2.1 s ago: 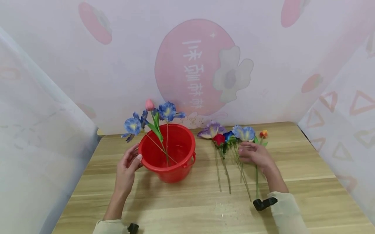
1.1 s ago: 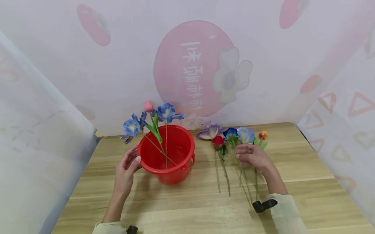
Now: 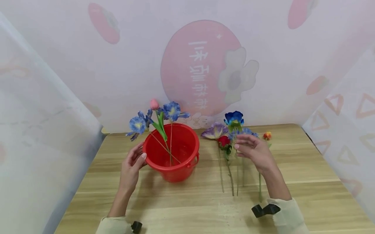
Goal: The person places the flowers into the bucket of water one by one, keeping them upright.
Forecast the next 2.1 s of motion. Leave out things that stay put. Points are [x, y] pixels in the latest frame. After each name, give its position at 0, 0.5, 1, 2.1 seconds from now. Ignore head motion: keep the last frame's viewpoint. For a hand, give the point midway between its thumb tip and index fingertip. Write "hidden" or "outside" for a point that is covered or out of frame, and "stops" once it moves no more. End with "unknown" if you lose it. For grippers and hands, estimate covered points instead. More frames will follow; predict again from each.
dark blue rose: [234, 120] [220, 103] [204, 87] [171, 82]
right hand: [228, 140] [214, 124] [198, 111] [168, 107]

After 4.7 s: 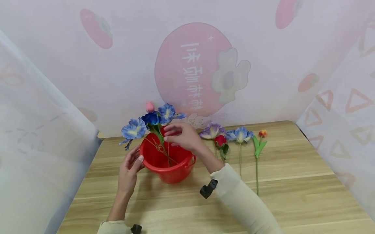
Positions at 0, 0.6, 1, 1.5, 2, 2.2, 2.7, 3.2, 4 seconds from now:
right hand: [158, 134] [197, 125] [216, 126] [229, 131] [235, 138] [235, 140] [235, 142] [233, 147] [234, 144]

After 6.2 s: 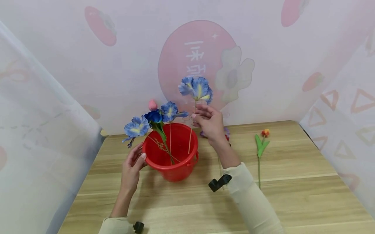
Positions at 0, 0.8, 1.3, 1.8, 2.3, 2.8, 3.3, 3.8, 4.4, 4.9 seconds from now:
light blue iris: [196, 89] [180, 103] [175, 107] [177, 108] [176, 111] [168, 113] [170, 112] [175, 114] [180, 116] [180, 116]
right hand: [187, 111] [174, 123] [171, 126] [172, 127] [172, 128] [166, 131] [166, 129] [167, 131] [173, 130] [183, 130]

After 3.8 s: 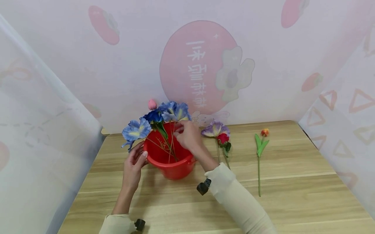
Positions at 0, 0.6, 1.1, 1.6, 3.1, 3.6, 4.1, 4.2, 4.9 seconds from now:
right hand: [168, 130] [174, 129] [184, 128] [201, 129] [224, 142] [220, 150] [216, 153] [217, 154] [221, 148]

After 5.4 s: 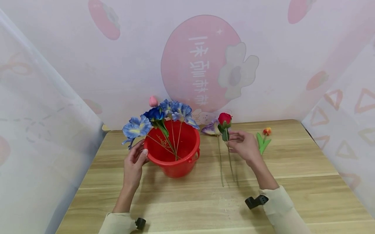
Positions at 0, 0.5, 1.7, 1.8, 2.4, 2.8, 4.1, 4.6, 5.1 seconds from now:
red rose: [225, 120] [221, 113] [195, 86] [192, 84] [169, 88] [163, 94] [163, 111] [165, 113] [166, 116]
right hand: [220, 137] [215, 133] [190, 111] [187, 110] [167, 113] [161, 116] [161, 130] [162, 131] [164, 133]

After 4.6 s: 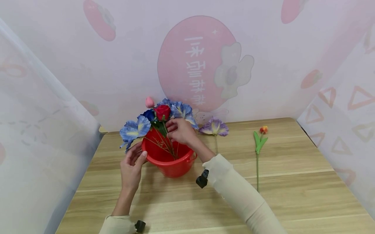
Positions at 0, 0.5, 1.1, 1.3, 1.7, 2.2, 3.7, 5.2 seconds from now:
purple iris: [214, 127] [214, 127] [214, 127] [214, 127] [214, 127] [214, 127] [214, 128] [213, 99]
right hand: [159, 131] [161, 133] [170, 133] [176, 130] [194, 126] [206, 129] [209, 142] [206, 123]

